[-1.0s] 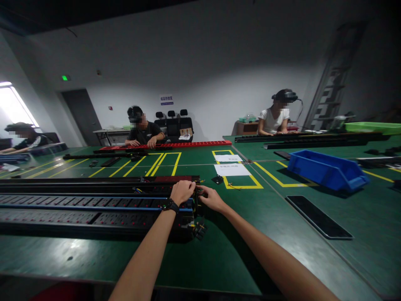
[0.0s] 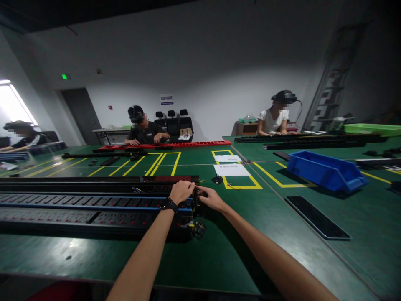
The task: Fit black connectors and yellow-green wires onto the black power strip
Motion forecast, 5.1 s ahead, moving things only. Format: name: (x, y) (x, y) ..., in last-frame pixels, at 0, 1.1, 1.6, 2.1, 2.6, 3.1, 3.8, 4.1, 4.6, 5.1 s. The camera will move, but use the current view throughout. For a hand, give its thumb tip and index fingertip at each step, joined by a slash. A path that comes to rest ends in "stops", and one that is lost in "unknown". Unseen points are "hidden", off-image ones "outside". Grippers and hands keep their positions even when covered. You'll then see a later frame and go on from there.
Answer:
small black connector: (217, 180) (217, 180) (217, 180) (217, 180) (217, 180) (216, 179) (205, 181) (205, 180) (207, 181) (208, 180)
right hand: (200, 198)/(193, 186) (203, 199)/(193, 187) (203, 198)/(193, 187) (202, 198)/(194, 186) (202, 198)/(194, 187) (216, 183)/(216, 178) (204, 183)/(202, 180) (204, 182)/(202, 178) (205, 182)/(204, 177) (205, 181)/(206, 178)

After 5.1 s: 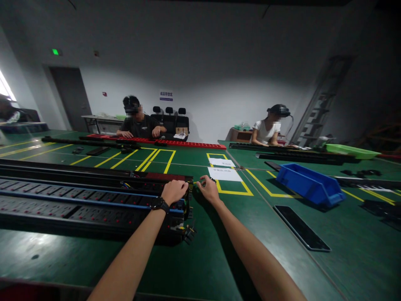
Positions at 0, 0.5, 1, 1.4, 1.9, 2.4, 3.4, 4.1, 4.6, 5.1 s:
small black connector: (202, 182) (209, 182) (211, 182) (204, 181) (199, 181) (199, 182) (199, 185) stops
right hand: (198, 182)/(200, 180) (214, 183)/(211, 177) (214, 183)/(214, 177) (209, 180)/(206, 178) (203, 181)/(201, 179) (203, 181)/(200, 180) (198, 186)/(197, 184) (197, 187)/(197, 187) stops

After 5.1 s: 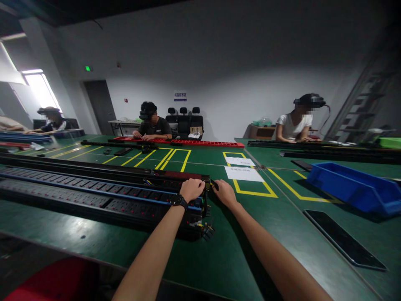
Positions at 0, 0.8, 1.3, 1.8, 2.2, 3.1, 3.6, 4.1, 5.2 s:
square black connector: (207, 232) (207, 232) (207, 232) (217, 219) (226, 210) (238, 198) stops
right hand: (214, 186)/(213, 186) (213, 187)/(214, 183) (226, 175)/(222, 180) (211, 223)/(210, 222) (231, 207)/(235, 211) (210, 229)/(202, 225) (209, 225)/(202, 228) (208, 230)/(201, 226) (209, 213)/(206, 205)

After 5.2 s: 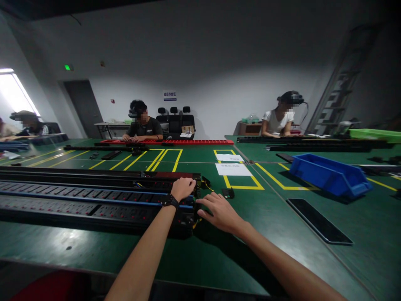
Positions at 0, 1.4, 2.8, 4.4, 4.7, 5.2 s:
square black connector: (228, 193) (228, 193) (228, 193) hidden (238, 183) (237, 184)
right hand: (200, 211)/(197, 203) (197, 203)/(197, 202) (198, 198)/(194, 186) unknown

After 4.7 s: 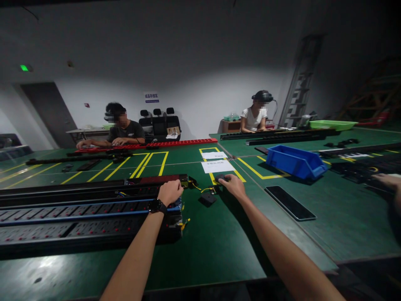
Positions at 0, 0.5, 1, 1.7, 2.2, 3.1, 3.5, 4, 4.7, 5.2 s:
small black connector: (192, 182) (192, 182) (192, 182) (197, 181) (199, 180) (201, 178) stops
left hand: (180, 187)/(179, 189) (180, 188)/(180, 188) (178, 186)/(179, 186) (175, 182)/(173, 185) (175, 183)/(175, 186) (177, 184)/(176, 185) (177, 184)/(176, 184) (177, 183)/(180, 181) (179, 179)/(177, 185) (179, 179)/(177, 185)
right hand: (221, 180)/(225, 177) (221, 181)/(224, 178) (223, 181)/(224, 179) (201, 175)/(202, 177) (192, 185)/(194, 187) (211, 182)/(211, 186) (203, 191)/(205, 196) (211, 182)/(212, 187) (209, 184)/(211, 189) (208, 185)/(210, 189)

